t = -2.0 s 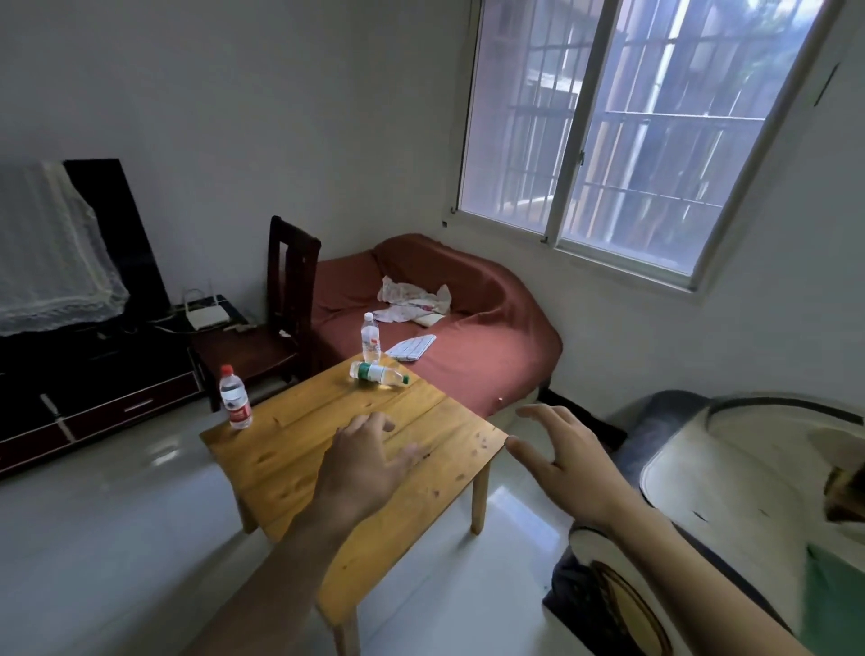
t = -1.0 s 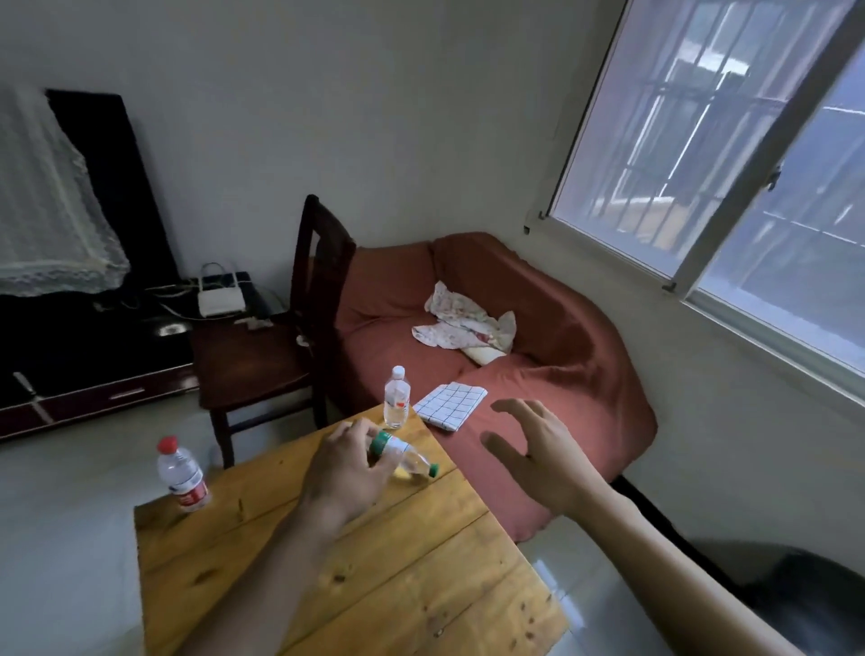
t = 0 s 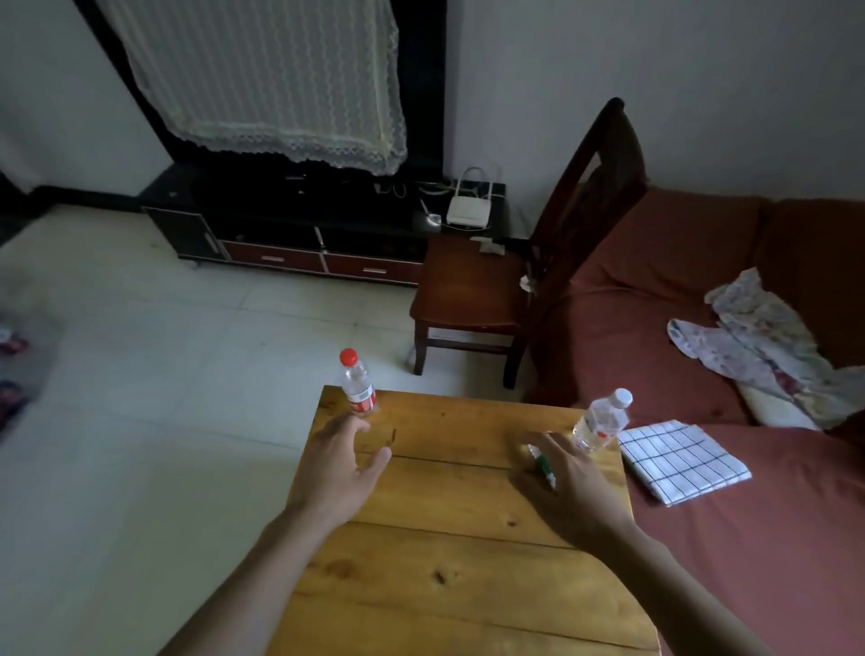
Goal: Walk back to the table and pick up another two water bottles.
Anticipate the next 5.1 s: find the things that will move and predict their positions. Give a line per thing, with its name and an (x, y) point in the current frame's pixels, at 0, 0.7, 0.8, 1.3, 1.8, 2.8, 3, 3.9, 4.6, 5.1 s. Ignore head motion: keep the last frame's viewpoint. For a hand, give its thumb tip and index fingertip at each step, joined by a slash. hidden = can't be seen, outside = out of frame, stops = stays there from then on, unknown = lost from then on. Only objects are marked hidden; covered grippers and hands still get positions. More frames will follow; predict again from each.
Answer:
red-capped water bottle: (357, 384) (356, 380) (357, 380) (364, 389) (446, 433) (482, 455) (481, 455) (479, 455) (468, 464) (448, 445)
white-capped clear water bottle: (601, 422) (601, 422) (601, 422) (601, 422) (601, 422) (601, 422) (601, 422) (607, 423) (580, 453) (579, 470)
left hand: (389, 444)/(371, 421) (372, 390)/(345, 377) (373, 388)/(343, 374) (381, 391)/(355, 373) (462, 439)/(441, 410) (505, 464)/(485, 429) (503, 467)/(484, 432) (501, 471)/(486, 434) (491, 482)/(471, 448) (481, 473)/(448, 418)
right hand: (509, 471)/(519, 437) (456, 426)/(466, 404) (457, 430)/(468, 410) (471, 451)/(482, 432) (511, 463)/(521, 443) (583, 468)/(598, 440) (585, 448)/(628, 414) (596, 420)/(621, 411) (566, 459)/(594, 437) (560, 480)/(600, 451)

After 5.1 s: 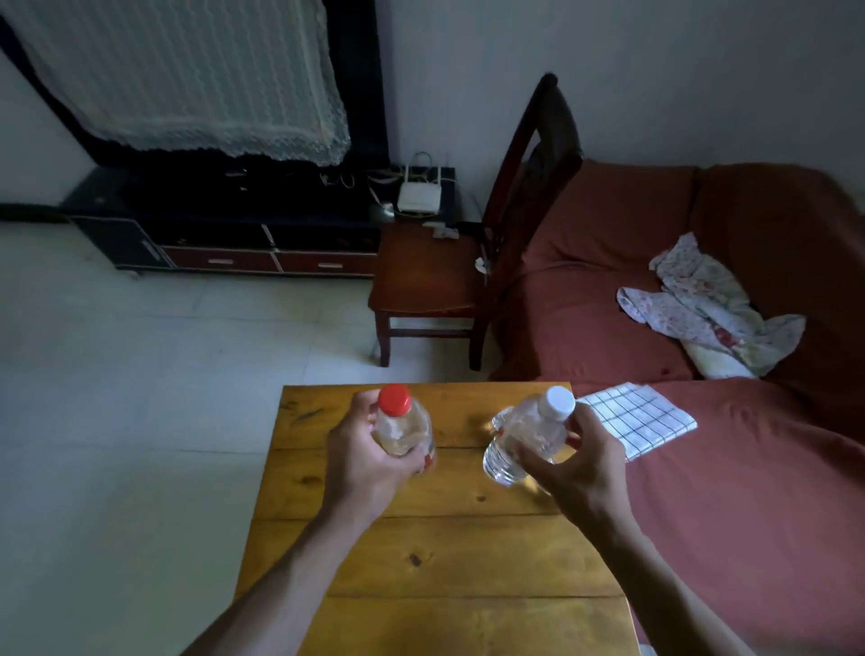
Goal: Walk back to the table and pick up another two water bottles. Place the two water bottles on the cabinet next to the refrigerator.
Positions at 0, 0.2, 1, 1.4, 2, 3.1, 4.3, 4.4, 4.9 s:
red-capped water bottle: (403, 429) (393, 396) (379, 420) outside hidden hidden hidden hidden hidden
white-capped clear water bottle: (528, 437) (527, 414) (625, 427) (759, 623) hidden hidden hidden hidden hidden
left hand: (433, 451)/(396, 401) (424, 414)/(380, 359) (420, 438)/(359, 353) outside/(427, 634) unknown
right hand: (508, 448)/(543, 416) (508, 431)/(547, 393) (611, 447)/(684, 381) outside/(850, 578) unknown

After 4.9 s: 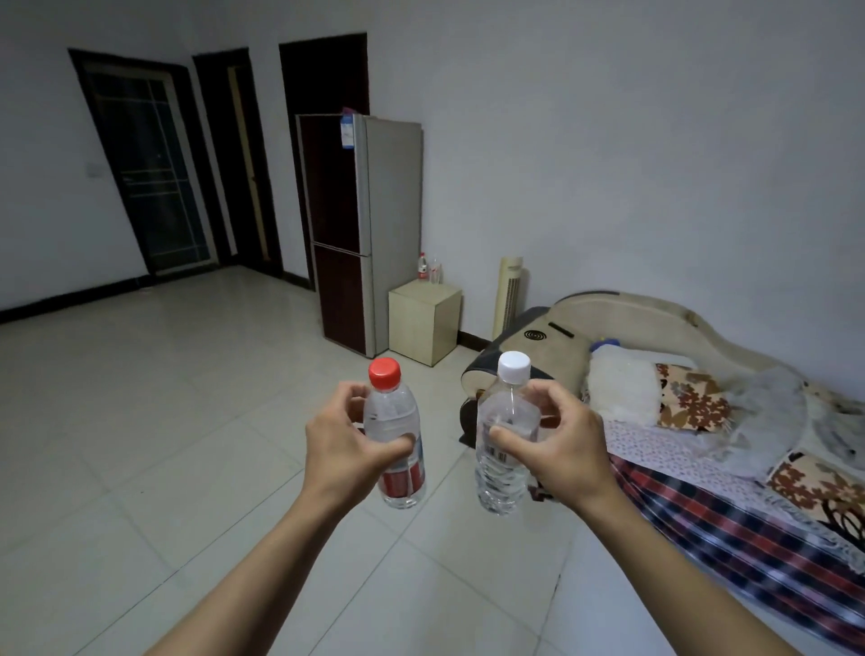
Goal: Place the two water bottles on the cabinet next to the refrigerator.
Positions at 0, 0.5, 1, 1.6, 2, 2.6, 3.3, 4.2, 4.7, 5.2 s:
red-capped water bottle: (395, 436) (357, 346) (389, 286) (389, 252) (398, 251) (413, 227) (421, 221) (432, 216) (429, 225) (429, 235)
white-capped clear water bottle: (507, 434) (433, 341) (443, 281) (422, 244) (425, 237) (437, 219) (441, 214) (450, 208) (450, 218) (454, 234)
left hand: (411, 442)/(384, 398) (369, 349)/(353, 321) (398, 289)/(385, 268) (395, 254)/(386, 240) (404, 253)/(397, 242) (417, 230)/(411, 219) (425, 223)/(420, 215) (435, 217)/(430, 212) (432, 227)/(428, 221) (434, 237)/(425, 233)
right hand: (491, 436)/(517, 394) (427, 341)/(447, 316) (437, 285)/(452, 266) (419, 245)/(431, 234) (423, 238)/(433, 229) (434, 220)/(442, 214) (440, 214)/(447, 208) (448, 208)/(455, 206) (449, 220)/(454, 216) (452, 236)/(456, 233)

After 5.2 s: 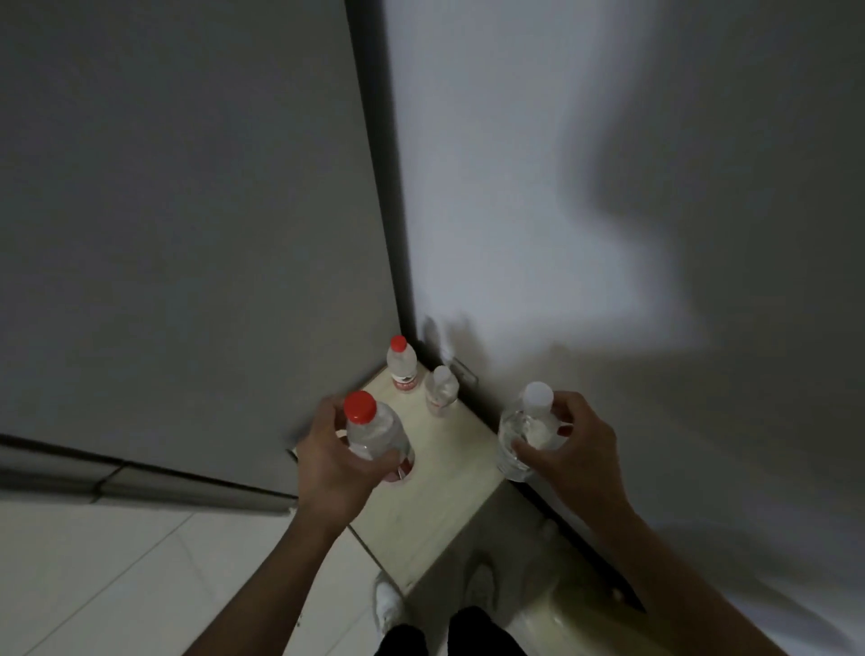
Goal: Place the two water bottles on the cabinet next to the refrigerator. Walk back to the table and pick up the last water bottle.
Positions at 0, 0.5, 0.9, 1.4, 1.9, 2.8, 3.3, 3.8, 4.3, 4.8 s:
red-capped water bottle: (378, 437) (388, 434) (404, 449) (409, 417) stops
white-capped clear water bottle: (526, 433) (499, 436) (497, 437) (497, 435) (492, 434) (474, 427) (478, 434) stops
left hand: (404, 454)/(362, 406) (413, 451)/(378, 416) (426, 463)/(396, 432) (427, 429)/(404, 403) (426, 428)/(405, 403) (412, 441)/(389, 415) (387, 380)/(364, 356) (346, 277)/(315, 242) (376, 278)/(336, 241) (542, 242)/(510, 213)
right hand: (510, 444)/(538, 403) (490, 452)/(508, 414) (486, 456)/(502, 422) (488, 454)/(504, 421) (481, 451)/(498, 418) (458, 446)/(484, 404) (443, 377)/(458, 350) (476, 250)/(494, 202) (505, 229)/(519, 176) (657, 252)/(671, 207)

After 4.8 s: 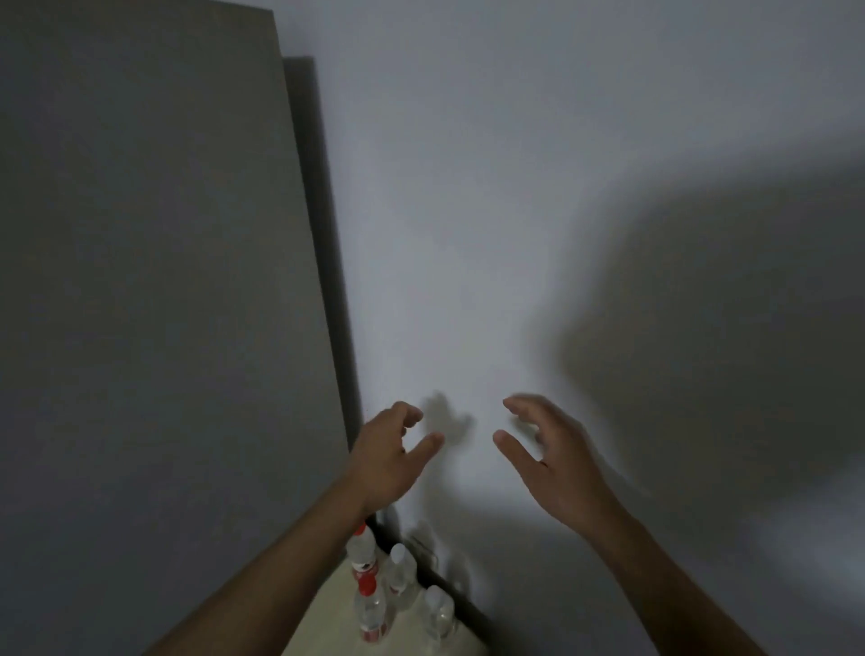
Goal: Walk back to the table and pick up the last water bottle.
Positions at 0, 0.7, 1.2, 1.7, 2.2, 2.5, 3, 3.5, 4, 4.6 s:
left hand: (439, 432)/(421, 414) outside unknown
right hand: (497, 433)/(502, 407) outside unknown

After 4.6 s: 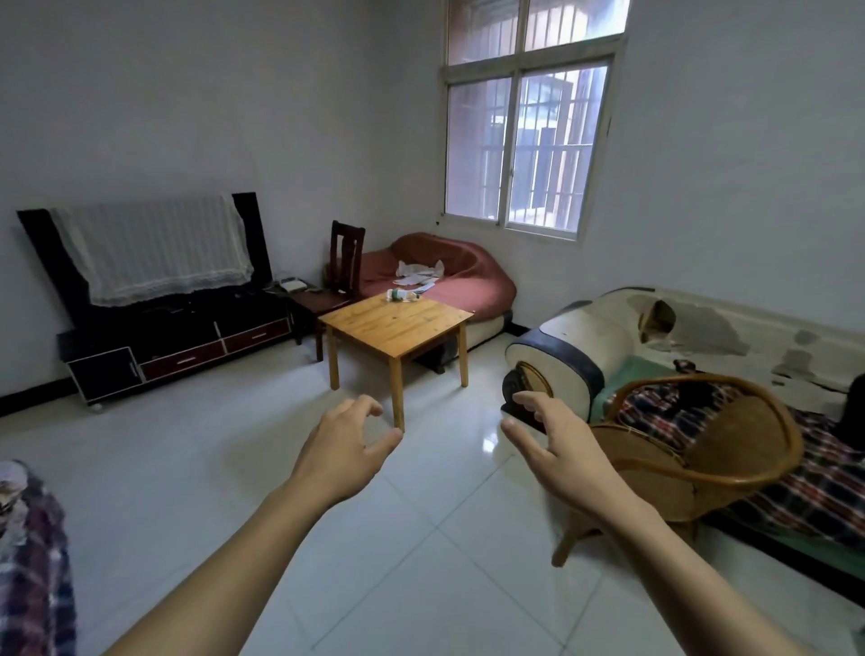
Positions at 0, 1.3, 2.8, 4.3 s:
left hand: (401, 427)/(385, 409) (447, 266)/(440, 262) (451, 230)/(445, 228) (433, 231)/(425, 230)
right hand: (504, 420)/(514, 390) (494, 260)/(500, 254) (478, 228)/(482, 227) (457, 223)/(457, 223)

